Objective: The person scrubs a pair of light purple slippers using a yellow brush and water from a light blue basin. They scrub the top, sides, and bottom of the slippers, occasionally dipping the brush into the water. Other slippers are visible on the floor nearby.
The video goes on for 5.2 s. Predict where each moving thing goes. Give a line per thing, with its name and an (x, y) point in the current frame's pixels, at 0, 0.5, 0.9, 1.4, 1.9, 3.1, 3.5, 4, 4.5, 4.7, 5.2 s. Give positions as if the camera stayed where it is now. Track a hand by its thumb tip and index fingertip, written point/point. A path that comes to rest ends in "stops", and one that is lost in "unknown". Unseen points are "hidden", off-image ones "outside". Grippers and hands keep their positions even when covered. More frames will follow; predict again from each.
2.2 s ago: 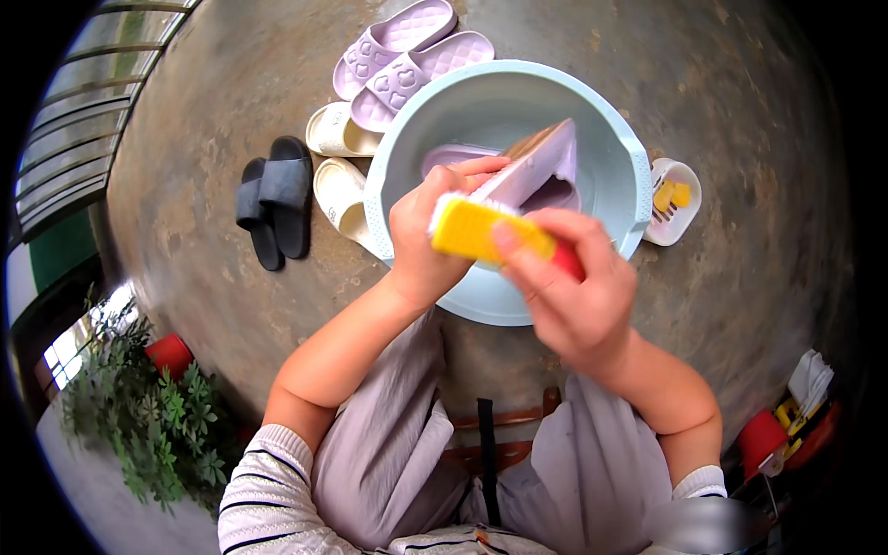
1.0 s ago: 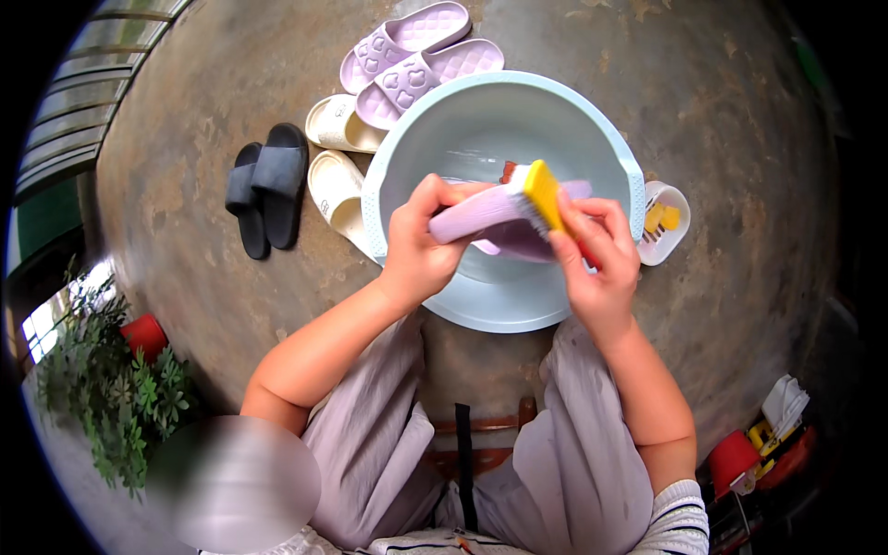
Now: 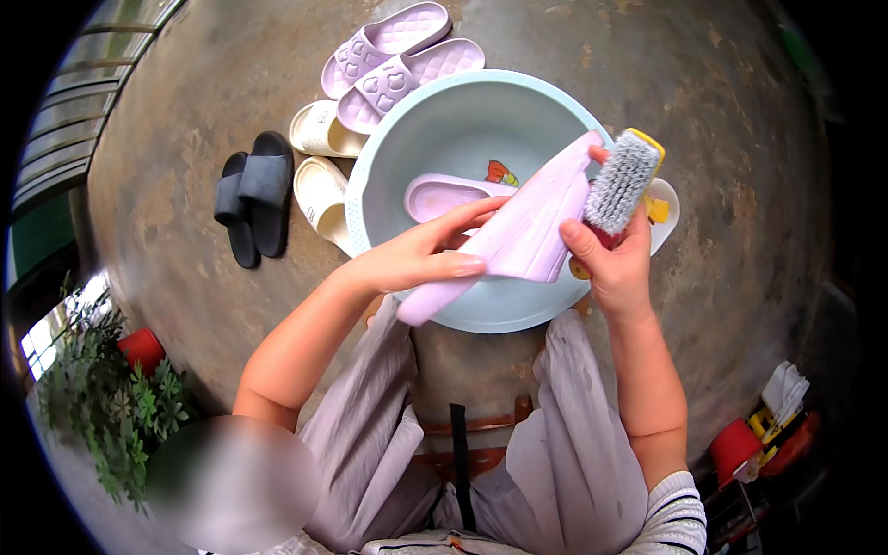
light purple slipper: (516, 233) (496, 224) (506, 198) (478, 212) (509, 173) (469, 248) (460, 245) (469, 247) (470, 259) (467, 263) (460, 259)
yellow scrub brush: (619, 191) (577, 157) (505, 235) (598, 153) (621, 158) (545, 193) (547, 193) (540, 186) (552, 188) (528, 199) (545, 221)
left hand: (484, 265)/(504, 201) (495, 254)/(483, 194) (483, 260)/(478, 185) (424, 228)/(500, 223) (482, 232)/(480, 181) (481, 185)/(487, 181) (465, 187)/(477, 168) (475, 168)/(485, 174) (449, 152)/(498, 189) (454, 156)/(495, 185) (480, 176)/(492, 189)
right hand: (565, 224)/(591, 151) (570, 202)/(556, 165) (532, 240)/(513, 211) (555, 158)/(558, 127) (576, 170)/(587, 142) (559, 227)/(533, 192) (560, 224)/(536, 196) (553, 217)/(530, 191) (567, 221)/(535, 199) (556, 227)/(521, 207) (560, 246)/(535, 224)

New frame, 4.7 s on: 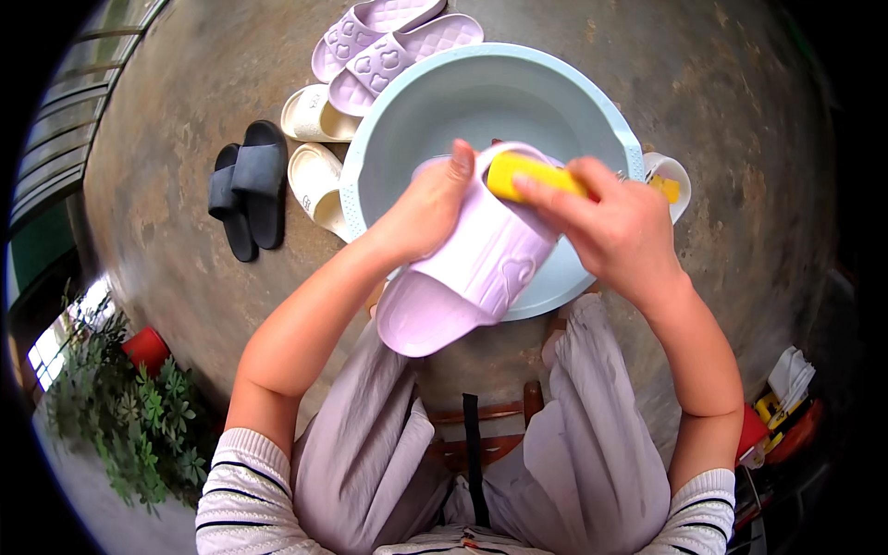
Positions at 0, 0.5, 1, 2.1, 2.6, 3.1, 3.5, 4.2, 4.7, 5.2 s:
light purple slipper: (472, 250) (464, 246) (455, 252) (461, 284) (459, 270) (473, 246) (522, 245) (540, 252) (527, 257) (528, 236)
yellow scrub brush: (536, 180) (554, 203) (565, 223) (546, 221) (561, 191) (566, 171) (587, 150) (642, 142) (616, 143) (623, 132)
left hand: (454, 136)/(499, 166) (483, 156)/(496, 170) (479, 164)/(492, 187) (493, 188)/(513, 218) (462, 160)/(501, 188) (463, 141)/(498, 167) (560, 194)/(521, 173) (593, 204)/(542, 132) (568, 205)/(526, 146) (548, 177)/(520, 134)
right hand: (566, 210)/(529, 189) (571, 230)/(544, 206) (589, 247)/(553, 234) (580, 236)/(538, 225) (582, 214)/(552, 196) (576, 209)/(554, 180) (576, 198)/(591, 129) (629, 170)/(616, 140) (603, 170)/(595, 135) (595, 157)/(600, 119)

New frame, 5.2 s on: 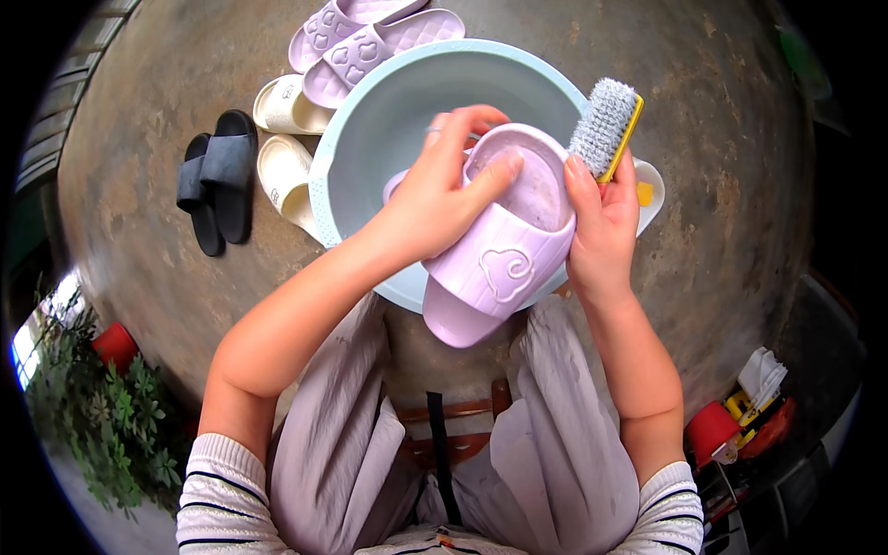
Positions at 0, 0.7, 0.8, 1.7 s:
light purple slipper: (502, 236) (483, 217) (480, 216) (493, 186)
yellow scrub brush: (605, 136) (552, 206) (547, 209) (475, 201)
left hand: (526, 177)/(500, 133) (512, 238)/(485, 160) (506, 242)/(471, 188) (464, 228)/(475, 154)
right hand: (576, 160)/(583, 121) (556, 235)/(560, 183) (558, 237)/(553, 188) (482, 238)/(487, 186)

